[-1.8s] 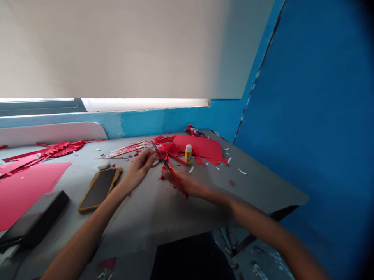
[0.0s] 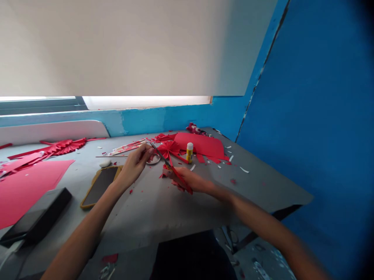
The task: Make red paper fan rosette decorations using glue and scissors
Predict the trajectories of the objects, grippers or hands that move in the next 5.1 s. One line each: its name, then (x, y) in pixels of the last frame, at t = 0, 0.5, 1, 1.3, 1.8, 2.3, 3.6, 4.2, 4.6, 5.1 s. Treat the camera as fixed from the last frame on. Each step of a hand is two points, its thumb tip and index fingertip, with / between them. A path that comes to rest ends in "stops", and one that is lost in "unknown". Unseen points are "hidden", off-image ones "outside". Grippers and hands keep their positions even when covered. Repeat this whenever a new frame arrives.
red and yellow scissors: (170, 166) (169, 165) (170, 166) (170, 166) (173, 161) (178, 190) stops
small folded red paper piece: (154, 149) (154, 148) (155, 149) (155, 149) (151, 146) (144, 145) (169, 158) (169, 158) (168, 157) (170, 160)
left hand: (153, 150)/(152, 158) (154, 150)/(155, 154) (155, 150)/(154, 156) (154, 151)/(155, 156) (151, 148)/(151, 151) (144, 146)/(143, 150) (170, 163)/(170, 161) (167, 159)/(169, 160) (167, 160)/(168, 161) (169, 165)/(171, 165)

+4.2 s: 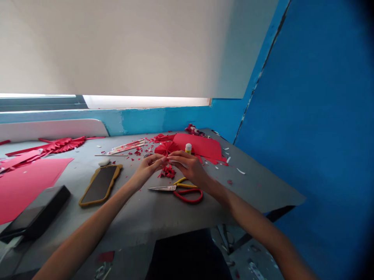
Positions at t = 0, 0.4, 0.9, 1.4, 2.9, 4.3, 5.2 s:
left hand: (165, 159)/(167, 160) (165, 160)/(166, 161) (168, 165)/(169, 165) (168, 167)/(169, 165) (169, 168)/(170, 163) (165, 161)/(166, 161) (167, 162)/(168, 164)
right hand: (173, 164)/(166, 160) (173, 162)/(167, 158) (172, 163)/(168, 161) (172, 162)/(169, 161) (169, 166)/(173, 166) (173, 163)/(169, 161) (176, 165)/(166, 163)

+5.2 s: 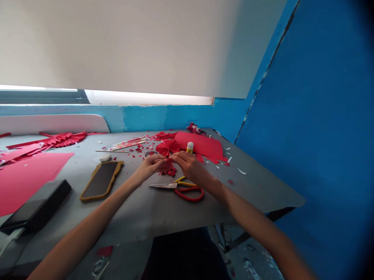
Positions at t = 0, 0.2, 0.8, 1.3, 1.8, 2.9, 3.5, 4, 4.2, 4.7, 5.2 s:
left hand: (169, 160)/(169, 161) (169, 161)/(170, 161) (170, 158)/(172, 161) (168, 158)/(171, 158) (168, 157)/(170, 158) (168, 159)/(171, 159) (166, 155)/(168, 155) (171, 165)/(168, 160) stops
right hand: (178, 163)/(168, 160) (178, 164)/(168, 161) (176, 163)/(165, 159) (175, 162)/(168, 153) (176, 162)/(170, 151) (174, 165)/(170, 154) (181, 153)/(177, 147) (172, 160)/(171, 162) (171, 163)/(171, 166) (175, 161)/(174, 167) (175, 161)/(173, 164)

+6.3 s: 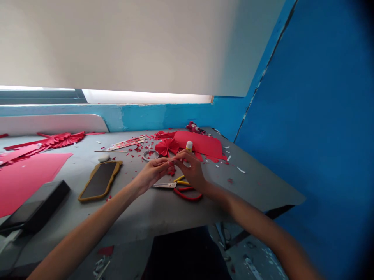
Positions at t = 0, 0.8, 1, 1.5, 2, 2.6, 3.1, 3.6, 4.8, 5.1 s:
yellow glue stick: (189, 148) (188, 150) (188, 150) (173, 157) (172, 158) (179, 152) (189, 142) (175, 159) (172, 161) (176, 157)
small folded red paper piece: (173, 159) (168, 158) (169, 160) (161, 156) (160, 158) (161, 155) (168, 161) (167, 168) stops
left hand: (171, 163)/(174, 160) (167, 158)/(168, 157) (168, 162)/(169, 161) (163, 158)/(162, 156) (164, 158)/(162, 159) (163, 156)/(160, 156) (168, 161)/(168, 162) (172, 175)/(171, 178) (173, 177)/(171, 180) (172, 174)/(172, 176)
right hand: (174, 160)/(173, 162) (183, 152)/(193, 141) (182, 151)/(185, 147) (174, 162)/(169, 152) (173, 163)/(168, 154) (176, 155)/(177, 145) (187, 143)/(190, 139) (171, 168)/(176, 160) (171, 172)/(172, 163) (173, 166)/(177, 158)

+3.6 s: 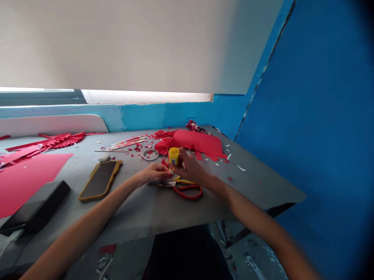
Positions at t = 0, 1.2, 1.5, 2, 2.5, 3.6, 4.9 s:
yellow glue stick: (174, 158) (170, 161) (175, 157) (173, 159) (173, 158) (191, 139) (185, 151)
left hand: (172, 174)/(170, 177) (172, 177)/(171, 180) (172, 173)/(171, 175) (169, 168)/(169, 167) (169, 169)/(169, 169) (168, 165)/(170, 165) (167, 163)/(168, 161)
right hand: (170, 167)/(175, 159) (170, 171)/(171, 162) (173, 165)/(176, 158) (170, 166)/(174, 160) (171, 166)/(173, 159) (190, 139)/(193, 135) (177, 154)/(183, 158)

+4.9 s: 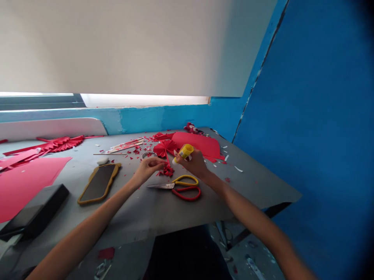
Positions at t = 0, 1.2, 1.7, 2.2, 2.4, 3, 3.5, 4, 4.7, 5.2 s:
small folded red paper piece: (165, 163) (165, 159) (165, 160) (165, 158) (165, 159) (165, 159) (164, 158) (164, 158) (164, 159) (158, 156)
left hand: (166, 165)/(166, 163) (161, 164)/(166, 162) (161, 165)/(167, 162) (162, 162)/(167, 157) (164, 163)/(167, 157) (164, 162)/(167, 158) (162, 161)/(164, 156) (162, 161)/(165, 158) (162, 161)/(165, 159) (160, 157)/(160, 156)
right hand: (176, 156)/(181, 160) (172, 159)/(172, 149) (171, 162)/(170, 152) (170, 162)/(171, 151) (172, 162)/(171, 150) (172, 161)/(172, 149) (171, 161)/(171, 148) (170, 161)/(172, 149) (170, 161)/(171, 149) (175, 153)/(175, 144)

